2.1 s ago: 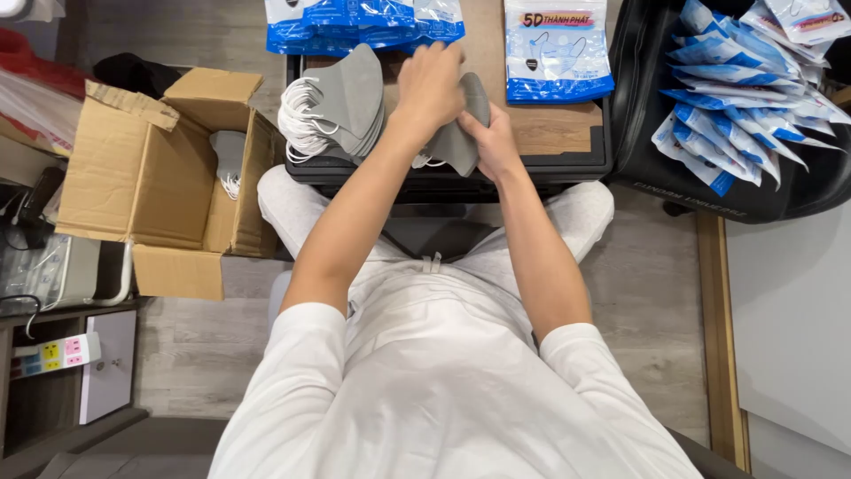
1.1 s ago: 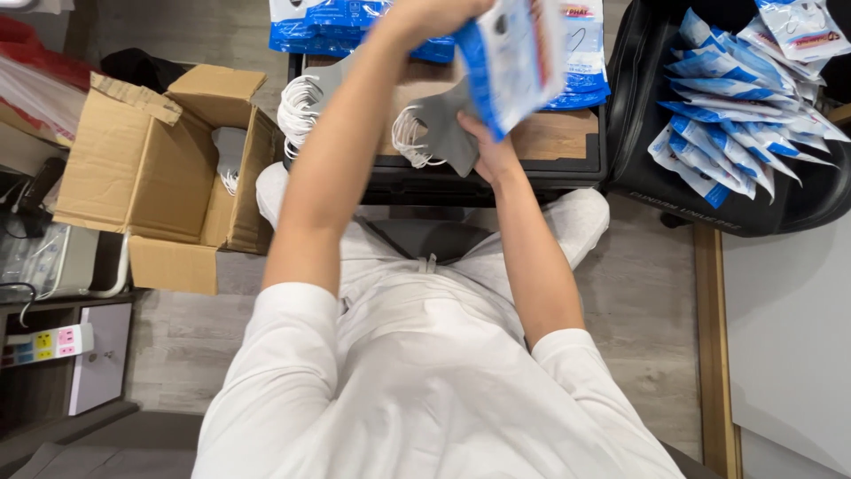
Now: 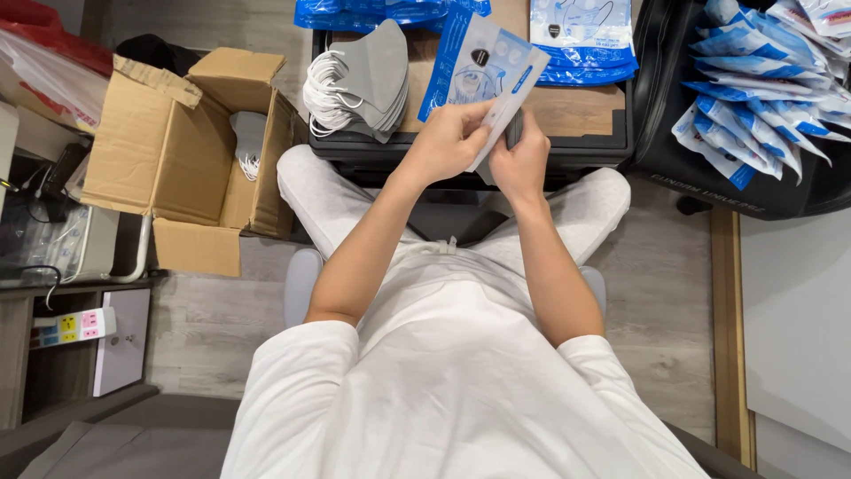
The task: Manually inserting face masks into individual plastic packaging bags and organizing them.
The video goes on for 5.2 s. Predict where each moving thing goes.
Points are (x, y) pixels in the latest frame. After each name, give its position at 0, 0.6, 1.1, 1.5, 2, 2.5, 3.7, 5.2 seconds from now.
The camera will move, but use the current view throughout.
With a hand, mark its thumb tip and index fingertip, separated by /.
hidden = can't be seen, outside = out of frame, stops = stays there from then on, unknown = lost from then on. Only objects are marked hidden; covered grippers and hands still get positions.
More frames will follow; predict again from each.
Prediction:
bunch of grey face masks: (505, 140) (524, 123) (547, 125) (512, 123) (521, 132) (539, 118) (505, 134) hidden
blue and white plastic mask bag: (481, 77) (446, 87) (460, 74) (468, 86) (462, 87) (484, 79) (503, 131) (488, 165)
left hand: (488, 131)/(508, 100) (463, 123)/(466, 115) (462, 117)/(471, 125) (486, 154)/(470, 126) (472, 162)/(506, 95) (497, 149)/(522, 109) (481, 113)/(494, 91) (484, 131)/(477, 123)
right hand: (497, 121)/(498, 111) (536, 118)/(537, 103) (562, 115)/(559, 96) (510, 122)/(515, 96) (502, 129)/(521, 118) (516, 107)/(547, 95) (536, 139)/(529, 117) (523, 157)/(528, 164)

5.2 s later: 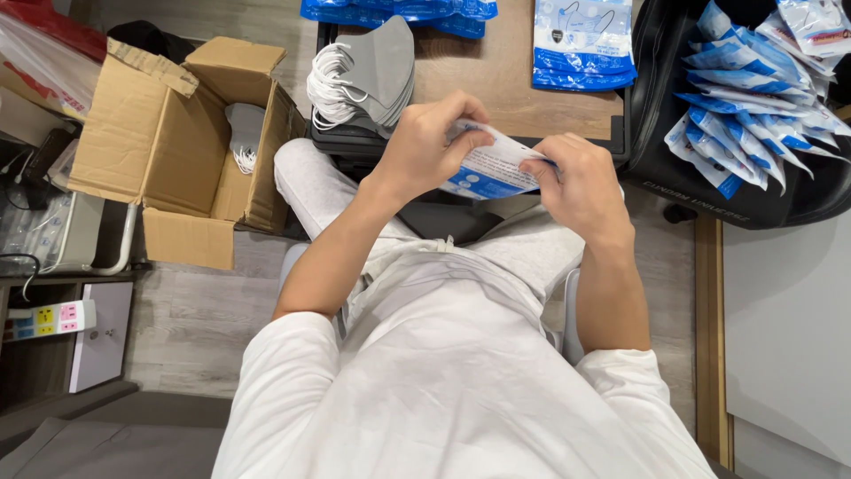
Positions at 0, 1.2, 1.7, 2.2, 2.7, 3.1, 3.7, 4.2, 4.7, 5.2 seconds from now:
blue and white plastic mask bag: (495, 165) (626, 222) (672, 200) (688, 169) (690, 151) stops
second bunch of grey face masks: hidden hidden hidden hidden hidden (374, 62) (363, 65) (470, 87) (493, 98) (494, 100)
left hand: (490, 132)/(483, 124) (602, 189)/(607, 184) (566, 177)/(581, 129) (484, 140)/(487, 112) (387, 54)/(380, 38) (392, 62)/(370, 33) (368, 42)/(364, 35) (476, 62)/(473, 57) (457, 53)/(453, 49) (391, 75)/(380, 34)
right hand: (526, 159)/(530, 166) (759, 202)/(618, 195) (699, 212)/(689, 211) (727, 173)/(730, 180) (702, 161)/(688, 181) (614, 66)/(620, 55) (530, 63)/(501, 66) (545, 63)/(495, 66) (496, 87)/(492, 83) (498, 88)/(499, 76)

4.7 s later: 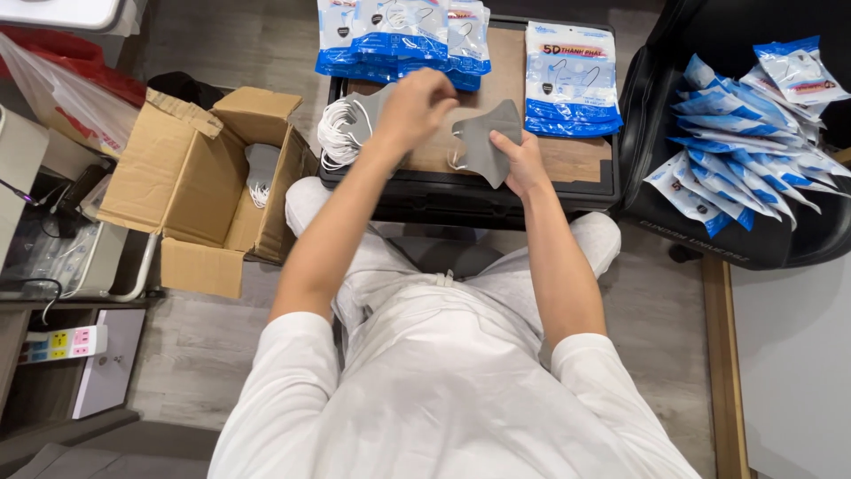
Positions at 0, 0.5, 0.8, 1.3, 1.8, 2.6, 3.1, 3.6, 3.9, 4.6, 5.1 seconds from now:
grey face mask: hidden (390, 120) (384, 119) (464, 131) (487, 147) (488, 149) (488, 147) hidden hidden hidden hidden
grey face mask: hidden hidden hidden hidden hidden hidden (381, 121) (381, 121) (380, 123) (481, 145) (491, 145)
left hand: (455, 101)/(451, 98) (396, 120)/(387, 85) (374, 92)/(376, 92) (463, 105)/(463, 101) (482, 127)/(475, 126) (486, 126)/(479, 130) (477, 123)/(467, 118) (393, 116)/(381, 91) (380, 106)/(378, 91) (478, 122)/(473, 122) (485, 124)/(478, 124)
right hand: (492, 131)/(489, 128) (494, 132)/(495, 121) (498, 127)/(494, 124) (505, 123)/(492, 116) (503, 124)/(489, 123) (494, 133)/(490, 131) (497, 131)/(491, 131) (498, 130)/(494, 128) (499, 130)/(495, 127) (523, 114)/(488, 111) (524, 115)/(492, 114)

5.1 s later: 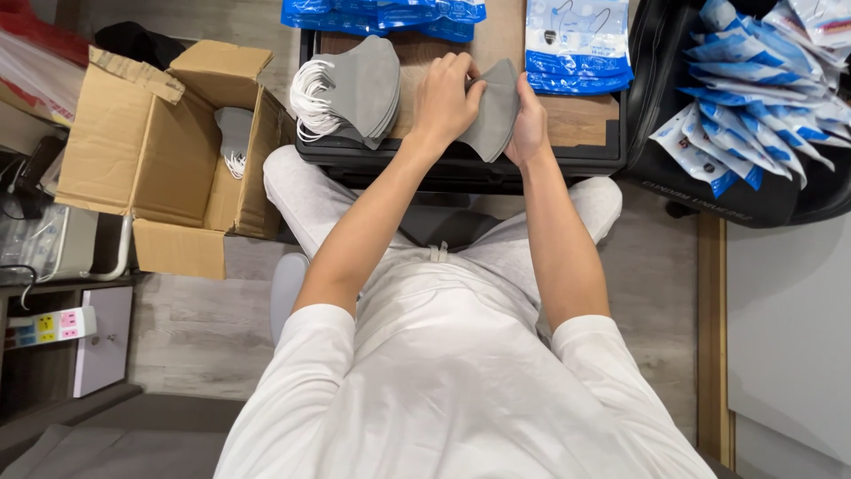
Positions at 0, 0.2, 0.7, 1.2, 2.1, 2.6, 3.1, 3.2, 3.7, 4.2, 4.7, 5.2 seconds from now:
second bunch of grey face masks: (489, 110) (491, 110) (483, 107) (478, 103) (480, 106) (482, 84) (476, 89) (478, 92) (488, 103) (478, 102) (477, 103) (471, 105)
grey face mask: (362, 85) (362, 85) (362, 85) (367, 81) (423, 113) (389, 177) (412, 143) (429, 122) (466, 100) (479, 100) (476, 102) hidden
left hand: (480, 83)/(472, 82) (481, 83)/(470, 82) (437, 51)/(433, 51) (374, 76)/(360, 47) (396, 98)/(392, 98) (365, 169)/(359, 167) (386, 129)/(381, 131) (405, 107)/(401, 108) (459, 77)/(453, 73) (473, 82)/(464, 68) (474, 79)/(459, 70) (374, 83)/(355, 46)
right hand: (524, 71)/(487, 70) (526, 70)/(487, 66) (495, 86)/(489, 80) (487, 86)/(488, 79) (491, 92)/(488, 89) (494, 74)/(493, 60) (486, 74)/(481, 76) (486, 77)/(480, 74) (509, 69)/(481, 65) (520, 64)/(481, 55) (495, 72)/(476, 69) (482, 83)/(475, 78)

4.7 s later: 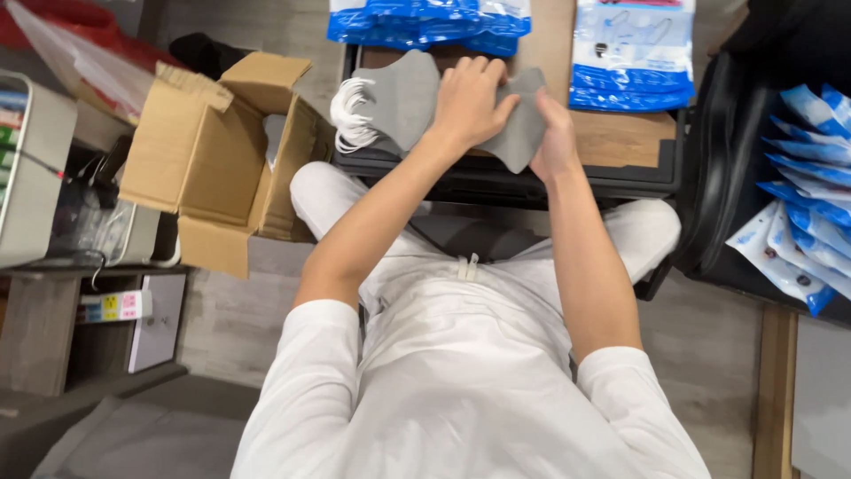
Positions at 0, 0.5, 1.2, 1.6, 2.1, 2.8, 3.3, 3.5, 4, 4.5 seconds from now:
grey face mask: (400, 97) (400, 97) (393, 87) (394, 91) (422, 154) (511, 120) (521, 119) (521, 124) hidden hidden
left hand: (516, 95)/(501, 86) (415, 97)/(398, 60) (383, 67)/(378, 69) (376, 72)/(379, 74) (395, 136)/(396, 134) (495, 95)/(488, 95) (517, 93)/(505, 89) (520, 98)/(507, 85) (423, 78)/(406, 53) (411, 78)/(402, 69)
right hand: (539, 89)/(519, 84) (524, 100)/(518, 94) (527, 100)/(522, 91) (529, 99)/(523, 90) (525, 101)/(519, 92) (547, 97)/(526, 89) (560, 89)/(523, 84) (544, 97)/(524, 89) (535, 98)/(534, 85) (535, 99)/(531, 85)

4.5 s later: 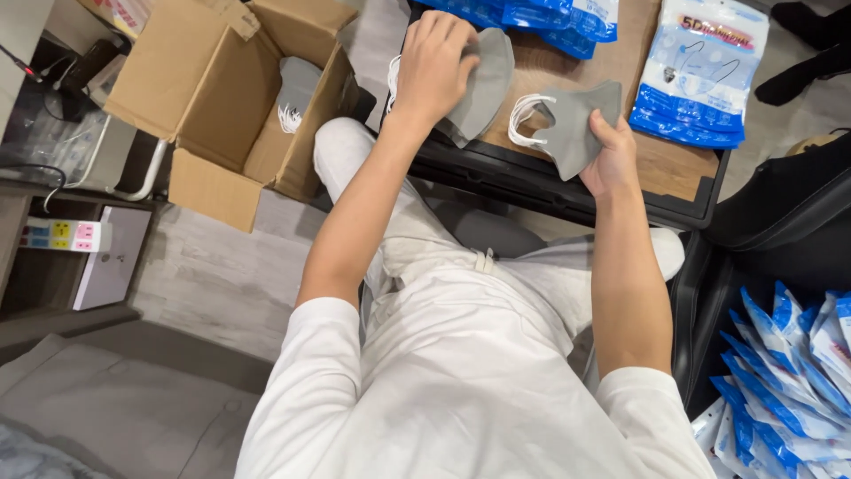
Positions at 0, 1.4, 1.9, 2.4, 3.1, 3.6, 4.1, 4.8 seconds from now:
second bunch of grey face masks: (577, 128) (570, 129) (568, 128) (569, 130) (590, 143) (581, 136) (576, 128) (571, 126)
grey face mask: (479, 80) (574, 130) hidden hidden hidden hidden hidden hidden
grey face mask: hidden (481, 80) (481, 80) (481, 81) (577, 147) (588, 139) hidden hidden
left hand: (474, 58)/(470, 46) (585, 86)/(567, 88) (486, 76)/(474, 39) (474, 63)/(464, 60) (573, 101)/(569, 97) (582, 102)/(574, 98) (484, 31)/(480, 26) (480, 59)/(470, 45)
right hand: (594, 109)/(588, 93) (591, 106)/(579, 95) (591, 109)/(580, 98) (591, 109)/(582, 99) (631, 114)/(589, 95) (614, 107)/(584, 94) (598, 104)/(589, 97) (595, 104)/(585, 96)

